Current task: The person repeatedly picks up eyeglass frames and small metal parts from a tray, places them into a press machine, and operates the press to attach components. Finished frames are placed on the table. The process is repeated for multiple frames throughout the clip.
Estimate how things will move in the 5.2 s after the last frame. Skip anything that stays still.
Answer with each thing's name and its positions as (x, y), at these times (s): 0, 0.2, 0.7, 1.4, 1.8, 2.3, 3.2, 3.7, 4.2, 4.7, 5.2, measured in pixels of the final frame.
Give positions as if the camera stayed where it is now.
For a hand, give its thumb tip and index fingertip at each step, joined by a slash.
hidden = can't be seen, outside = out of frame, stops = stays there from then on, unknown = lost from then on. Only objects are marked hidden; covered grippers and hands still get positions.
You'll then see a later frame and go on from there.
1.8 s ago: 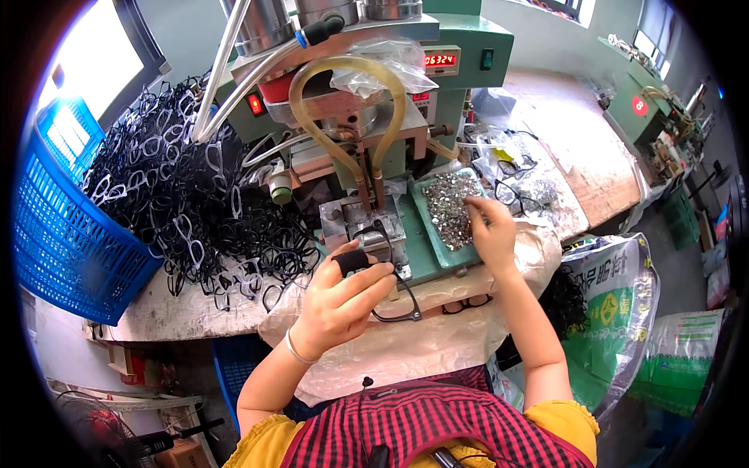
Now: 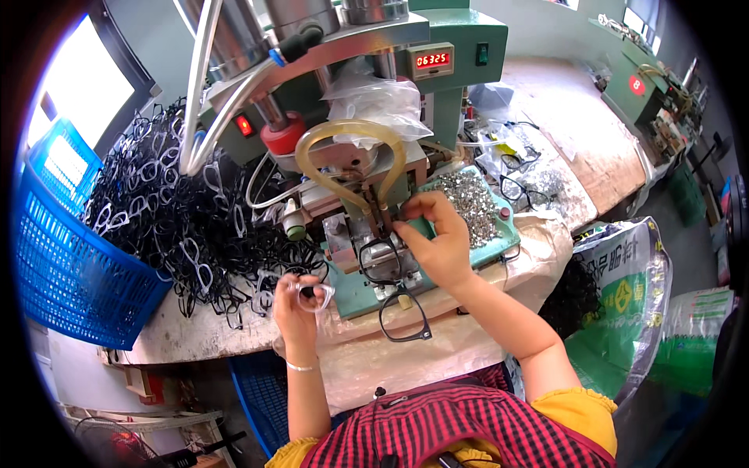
clear eyeglass frame: (307, 295) (261, 288) (239, 248) (235, 234) (258, 294) (244, 251) (376, 289) (396, 289) stops
clear eyeglass frame: (197, 263) (197, 263) (197, 263) (197, 263) (197, 263) (197, 263) (197, 263) (197, 263) (197, 263) (223, 253) (264, 270)
left hand: (286, 282)/(295, 277) (255, 273)/(266, 266) (224, 227)/(241, 214) (223, 215)/(247, 208) (242, 274)/(257, 265) (227, 228)/(246, 214) (386, 276)/(396, 291) (394, 278)/(412, 292) (214, 292)/(214, 293) (224, 261)/(221, 261) (262, 276)/(261, 261)
right hand: (400, 219)/(406, 193) (395, 232)/(406, 196) (386, 233)/(397, 196) (473, 202)/(471, 194) (394, 234)/(392, 224) (388, 236)/(392, 221) (425, 225)/(428, 217) (438, 199)/(437, 193) (464, 197)/(463, 190) (489, 239)/(489, 232) (397, 233)/(406, 196)

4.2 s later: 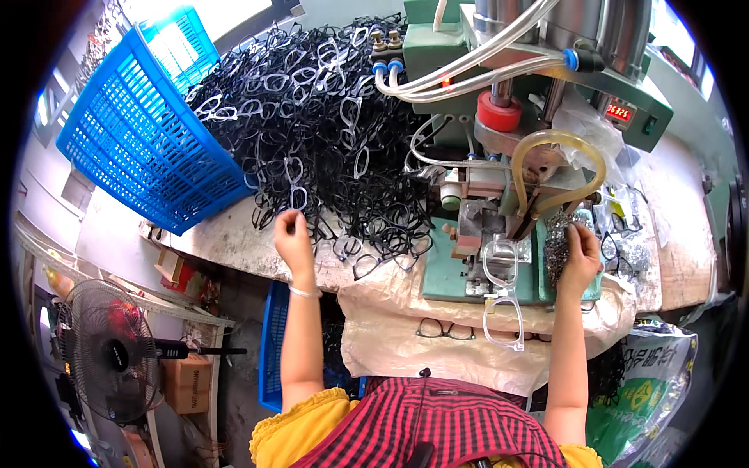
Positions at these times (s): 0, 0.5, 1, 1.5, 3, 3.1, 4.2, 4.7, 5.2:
clear eyeglass frame: (295, 183) (326, 182) (385, 217) (492, 300) (481, 292) (481, 292) hidden hidden hidden
black eyeglass frame: hidden hidden hidden hidden hidden hidden (413, 205) (488, 296) (491, 307)
left hand: (300, 214)/(300, 215) (323, 189)/(319, 188) (380, 222)/(385, 208) (490, 305)/(502, 296) (375, 228)/(372, 220) (380, 234)/(373, 223) (442, 207)/(440, 195) (504, 305)/(510, 294) (498, 307)/(507, 297)
right hand: (573, 233)/(574, 226) (578, 282)/(581, 275) (519, 239)/(539, 210) (547, 252)/(553, 235) (567, 251)/(572, 249) (572, 248)/(577, 247) (512, 237)/(530, 212) (591, 239)/(606, 224) (519, 296)/(522, 289)

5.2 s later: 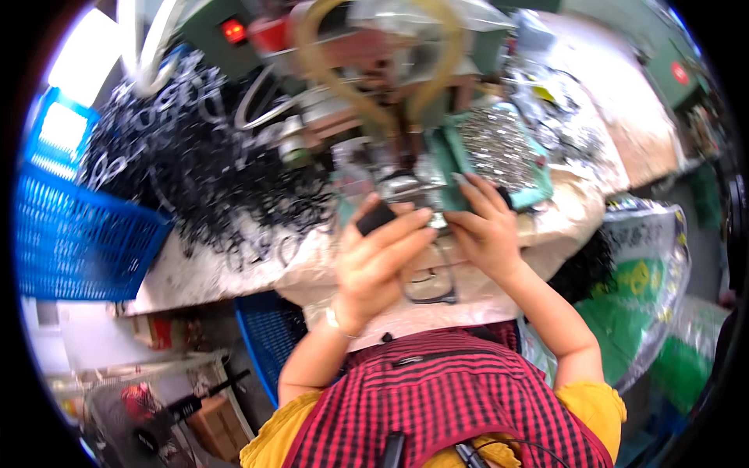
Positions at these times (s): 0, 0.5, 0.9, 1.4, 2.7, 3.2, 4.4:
black eyeglass frame: (421, 248) (407, 237) (407, 237) (407, 237) hidden hidden hidden
black eyeglass frame: hidden hidden hidden (178, 159) (414, 235) (396, 238) (411, 235)
left hand: (424, 249)/(426, 235) (263, 209)/(259, 195) (258, 185)/(258, 182) (157, 169)/(167, 156) (421, 251)/(427, 233) (410, 252)/(409, 232) (280, 223)/(278, 216)
right hand: (455, 222)/(454, 214) (452, 219)/(454, 215) (511, 167)/(517, 160) (509, 136)/(508, 130) (531, 149)/(541, 134) (469, 233)/(475, 235) (424, 158)/(428, 142)

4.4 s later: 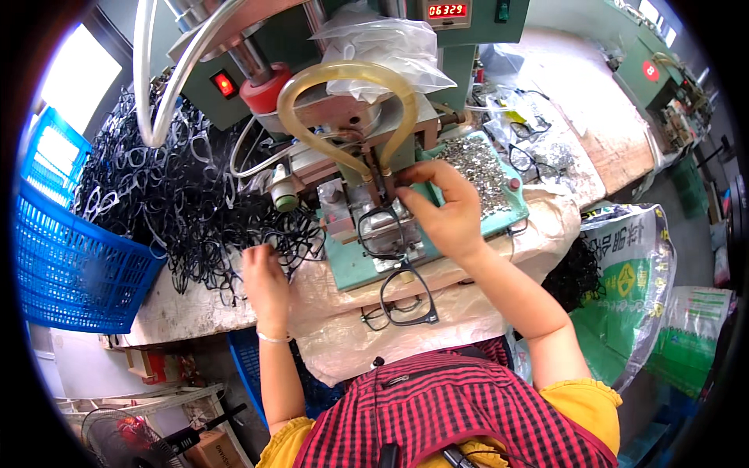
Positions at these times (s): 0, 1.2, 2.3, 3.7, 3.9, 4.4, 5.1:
black eyeglass frame: (267, 243) (404, 264) (405, 264) hidden hidden hidden hidden
black eyeglass frame: hidden hidden (251, 241) (401, 265) stops
clear eyeglass frame: hidden hidden hidden (229, 279) (229, 279) (242, 279) (272, 247)
left hand: (272, 257)/(270, 250) (400, 287)/(402, 269) (257, 229)/(254, 231) (381, 283)/(376, 277) (187, 306)/(181, 300) (228, 293)/(230, 295) (262, 252)/(265, 243)
right hand: (405, 192)/(408, 178) (465, 177)/(464, 168) (455, 205)/(447, 195) (483, 179)/(482, 173) (488, 184)/(487, 176) (503, 196)/(504, 190) (405, 196)/(417, 165)

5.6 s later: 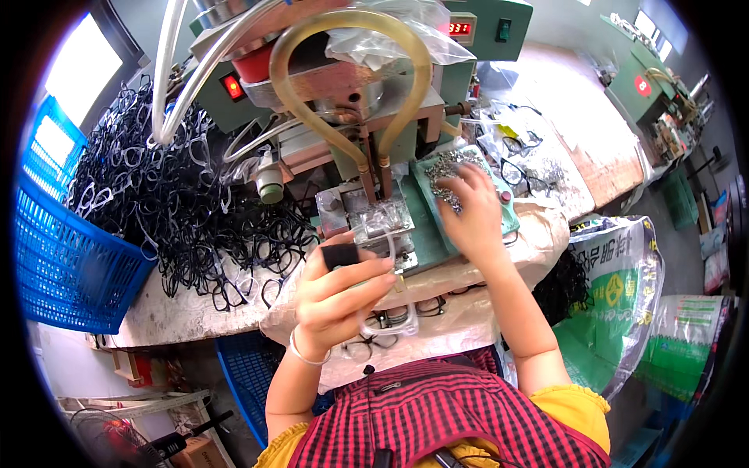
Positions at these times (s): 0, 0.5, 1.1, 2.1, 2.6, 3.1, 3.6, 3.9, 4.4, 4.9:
black eyeglass frame: hidden hidden (205, 273) (241, 232) (394, 269) (392, 272) (392, 272) (392, 272) (392, 272) hidden
clear eyeglass frame: hidden hidden hidden hidden (236, 273) (236, 273) (234, 275) (257, 301) (263, 254) (356, 270)
left hand: (385, 288)/(393, 277) (375, 309)/(378, 295) (221, 279)/(215, 275) (253, 231)/(250, 218) (396, 280)/(400, 272) (336, 320)/(332, 311) (236, 276)/(231, 277) (255, 276)/(253, 279) (262, 259)/(266, 251) (369, 285)/(366, 276)
right hand: (444, 200)/(444, 186) (487, 193)/(482, 185) (469, 193)/(469, 185) (389, 207)/(398, 170) (465, 202)/(468, 195) (495, 187)/(495, 183) (449, 185)/(449, 178) (506, 222)/(505, 214) (396, 208)/(409, 176) (438, 192)/(436, 165)

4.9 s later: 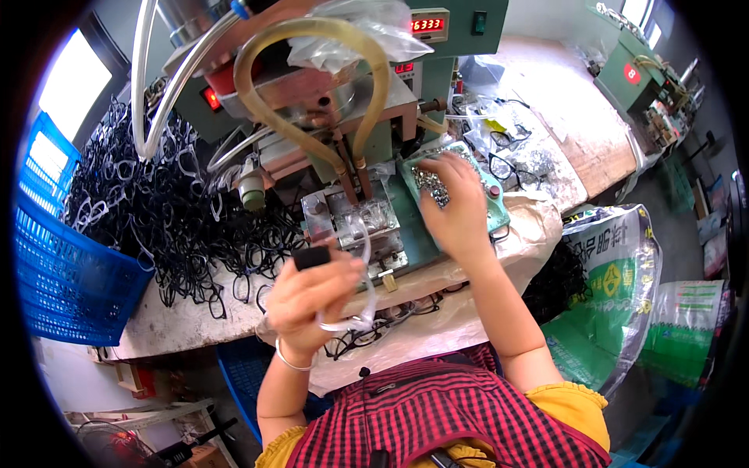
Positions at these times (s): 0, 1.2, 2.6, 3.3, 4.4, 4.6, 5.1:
clear eyeglass frame: (349, 271) (238, 223) (392, 270) (381, 276) (381, 276) (381, 276) hidden
left hand: (360, 287)/(356, 278) (231, 231)/(237, 214) (376, 292)/(385, 276) (311, 346)/(306, 351) (314, 337)/(311, 337) (263, 261)/(268, 264) (398, 236)/(397, 220)
right hand: (430, 191)/(427, 164) (380, 208)/(381, 176) (443, 190)/(440, 179) (471, 180)/(470, 171) (381, 208)/(383, 194) (370, 211)/(382, 177) (422, 192)/(410, 171)

